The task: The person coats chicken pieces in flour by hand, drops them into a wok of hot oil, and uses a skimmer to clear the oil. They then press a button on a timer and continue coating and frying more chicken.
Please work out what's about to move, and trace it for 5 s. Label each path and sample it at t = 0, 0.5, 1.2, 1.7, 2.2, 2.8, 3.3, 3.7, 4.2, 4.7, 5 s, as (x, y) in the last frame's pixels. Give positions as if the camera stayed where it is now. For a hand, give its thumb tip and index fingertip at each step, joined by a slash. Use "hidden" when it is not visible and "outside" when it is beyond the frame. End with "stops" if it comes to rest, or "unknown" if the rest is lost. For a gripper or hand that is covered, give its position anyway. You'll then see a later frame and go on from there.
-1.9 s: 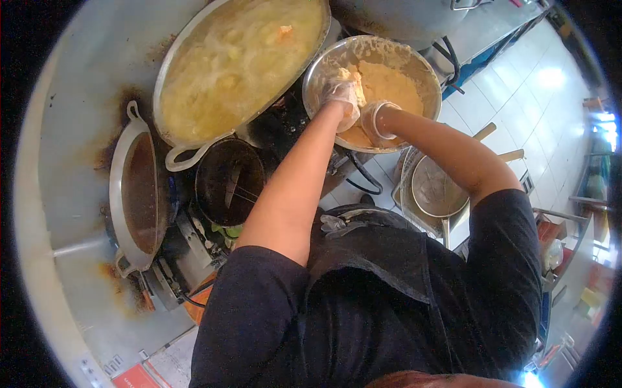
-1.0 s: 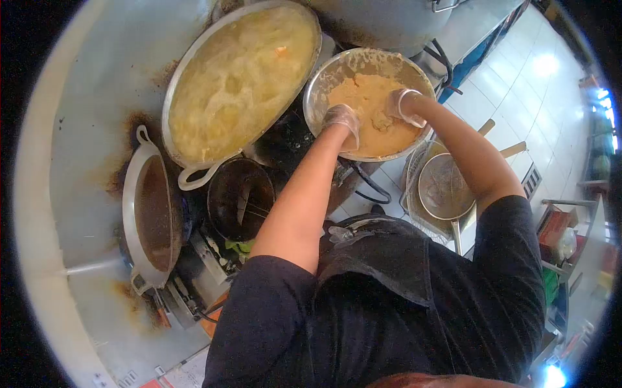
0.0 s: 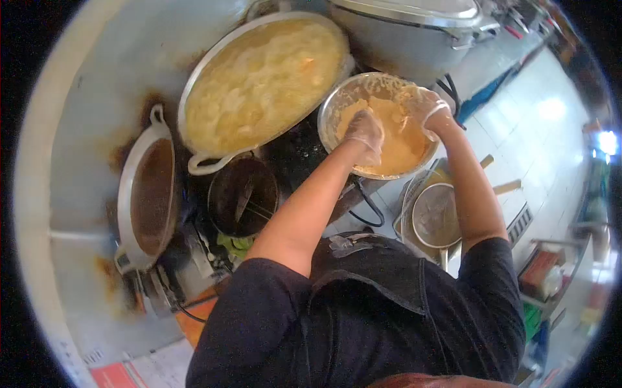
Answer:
battered chicken piece: (408, 101) (319, 45) (299, 92) hidden hidden hidden hidden hidden hidden hidden hidden
battered chicken piece: hidden hidden hidden (341, 56) (311, 42) hidden hidden hidden hidden hidden hidden
left hand: (376, 147)/(374, 131) (391, 150)/(391, 144) (411, 142)/(409, 143) (340, 54)/(334, 49) (306, 29)/(304, 31) (390, 6)/outside (382, 171)/(387, 166) (376, 176)/(383, 164) (392, 168)/(377, 169) (389, 168)/(378, 166) (382, 172)/(371, 163)
right hand: (410, 109)/(407, 101) (337, 32)/(318, 21) (315, 70)/(306, 68) outside (437, 117)/(434, 106) (439, 142)/(436, 135) (409, 138)/(407, 130) (396, 156)/(388, 147) (378, 116)/(372, 103) (363, 149)/(365, 142) (368, 126)/(365, 120)

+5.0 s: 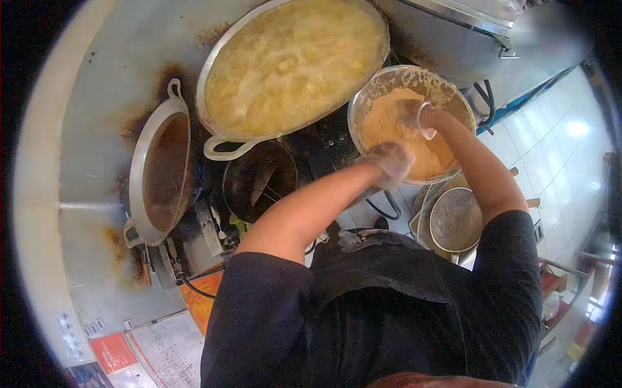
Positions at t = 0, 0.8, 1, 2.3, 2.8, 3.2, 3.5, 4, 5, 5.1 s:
left hand: (410, 174)/(399, 162) (422, 127)/(426, 129) (412, 122)/(416, 128) (147, 305)/(144, 296) (116, 328)/(112, 326) (101, 328)/(101, 329) (102, 329)/(101, 329) (105, 328)/(102, 328) (190, 301)/(193, 298) (193, 299)/(197, 298)
right hand: (400, 122)/(398, 114) (427, 169)/(428, 156) (437, 173)/(437, 156) (321, 162)/(326, 142) (160, 231)/(164, 212) (153, 240)/(155, 222) (154, 243)/(155, 224) (163, 253)/(163, 231) (274, 247)/(277, 229) (279, 241)/(282, 224)

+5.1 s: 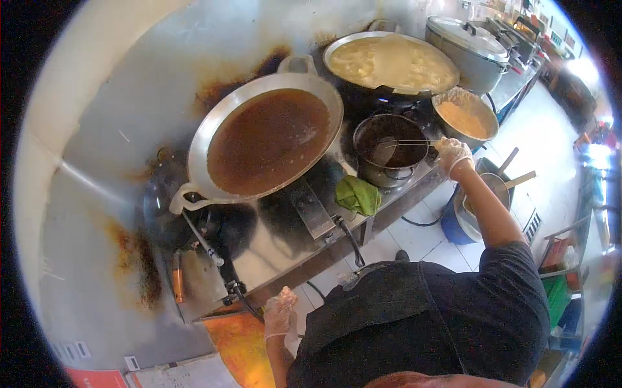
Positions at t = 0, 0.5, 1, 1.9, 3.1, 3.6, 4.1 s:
wooden-handled mesh skimmer: (408, 144) (408, 145) (415, 83) (442, 70) (428, 92) (420, 143) (417, 147)
left hand: (289, 297)/(293, 297) (329, 284)/(329, 285) (383, 273)/(382, 276) (390, 284)/(388, 287) (378, 297)/(376, 299) (354, 312)/(354, 313) (355, 291)/(354, 289)
right hand: (443, 158)/(442, 147) (441, 148)/(438, 144) (472, 94)/(468, 92) (473, 72)/(472, 70) (480, 123)/(476, 113) (450, 161)/(452, 154) (458, 159)/(453, 153)

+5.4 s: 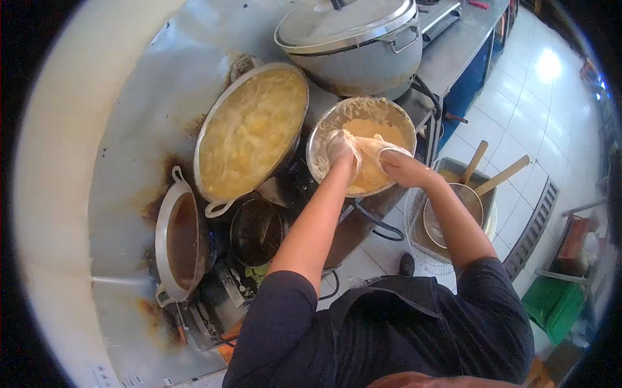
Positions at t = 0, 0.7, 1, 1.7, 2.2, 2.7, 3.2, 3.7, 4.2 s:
left hand: (348, 127)/(356, 132) (353, 135)/(367, 124) (354, 160)/(367, 148) (351, 143)/(357, 145) (333, 147)/(340, 145) (343, 242)/(350, 230) (307, 314)/(313, 305) (331, 344)/(329, 341) (353, 368)/(352, 368)
right hand: (385, 160)/(384, 160) (378, 139)/(376, 143) (374, 123)/(375, 125) (377, 135)/(365, 144) (405, 129)/(406, 124) (414, 146)/(422, 156) (427, 176)/(416, 181) (385, 255)/(387, 248) (400, 200)/(394, 209)

